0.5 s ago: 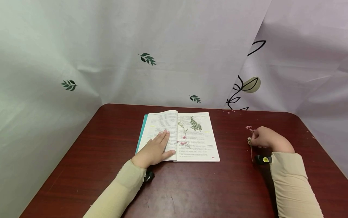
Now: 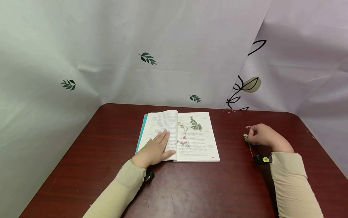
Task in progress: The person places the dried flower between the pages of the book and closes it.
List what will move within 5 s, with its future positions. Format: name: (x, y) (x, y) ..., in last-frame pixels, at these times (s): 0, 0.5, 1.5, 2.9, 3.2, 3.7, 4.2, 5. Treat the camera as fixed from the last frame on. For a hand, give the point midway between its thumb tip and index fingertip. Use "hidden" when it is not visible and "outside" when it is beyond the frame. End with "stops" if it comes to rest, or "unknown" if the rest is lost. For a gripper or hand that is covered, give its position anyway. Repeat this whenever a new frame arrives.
white-green dried flower sprig: (247, 140) (243, 133) (236, 126) (212, 130) (207, 133) (202, 138) (199, 139) (199, 141)
right hand: (252, 139) (244, 132) (235, 122) (212, 130) (207, 132) (200, 135) stops

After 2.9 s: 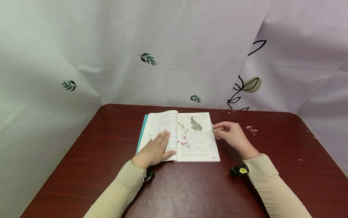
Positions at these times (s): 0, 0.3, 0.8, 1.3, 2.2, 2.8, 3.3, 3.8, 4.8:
white-green dried flower sprig: (213, 130) (208, 134) (202, 138) (200, 139) stops
right hand: (212, 130) (207, 132) (200, 136) (198, 137) (199, 137) (204, 133) (216, 125) (230, 122) (251, 130)

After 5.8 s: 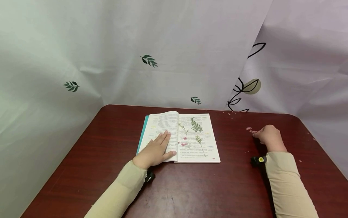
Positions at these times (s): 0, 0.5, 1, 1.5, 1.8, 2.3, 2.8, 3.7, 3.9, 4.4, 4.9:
pink dried flower sprig: (252, 131) (249, 132) (250, 132) (248, 132) (249, 131) (248, 134) (248, 134) (248, 133) (248, 133) (248, 132) (244, 134)
right hand: (256, 139) (258, 139) (255, 139) (255, 136) (254, 136) (253, 138) (254, 136) (253, 137) (253, 136) (252, 135) (247, 132)

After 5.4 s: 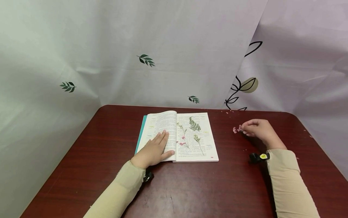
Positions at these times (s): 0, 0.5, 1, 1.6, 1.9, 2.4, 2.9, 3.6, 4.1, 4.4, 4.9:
pink dried flower sprig: (238, 130) (233, 129) (228, 126) (220, 124) (218, 122) (207, 125) (203, 119) (202, 120) (200, 121) stops
right hand: (241, 128) (236, 127) (232, 124) (224, 121) (221, 120) (210, 123) (206, 117) (203, 116) (203, 119) (203, 121) (204, 123)

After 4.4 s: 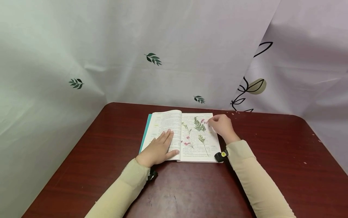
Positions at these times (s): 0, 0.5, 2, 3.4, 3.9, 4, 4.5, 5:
paperback book: (181, 137) (181, 137) (181, 136) (181, 134) (182, 132) (183, 132) (189, 132) (194, 130)
right hand: (208, 122) (209, 123) (177, 160) (178, 160) (177, 154) (176, 149) (170, 145) (185, 133)

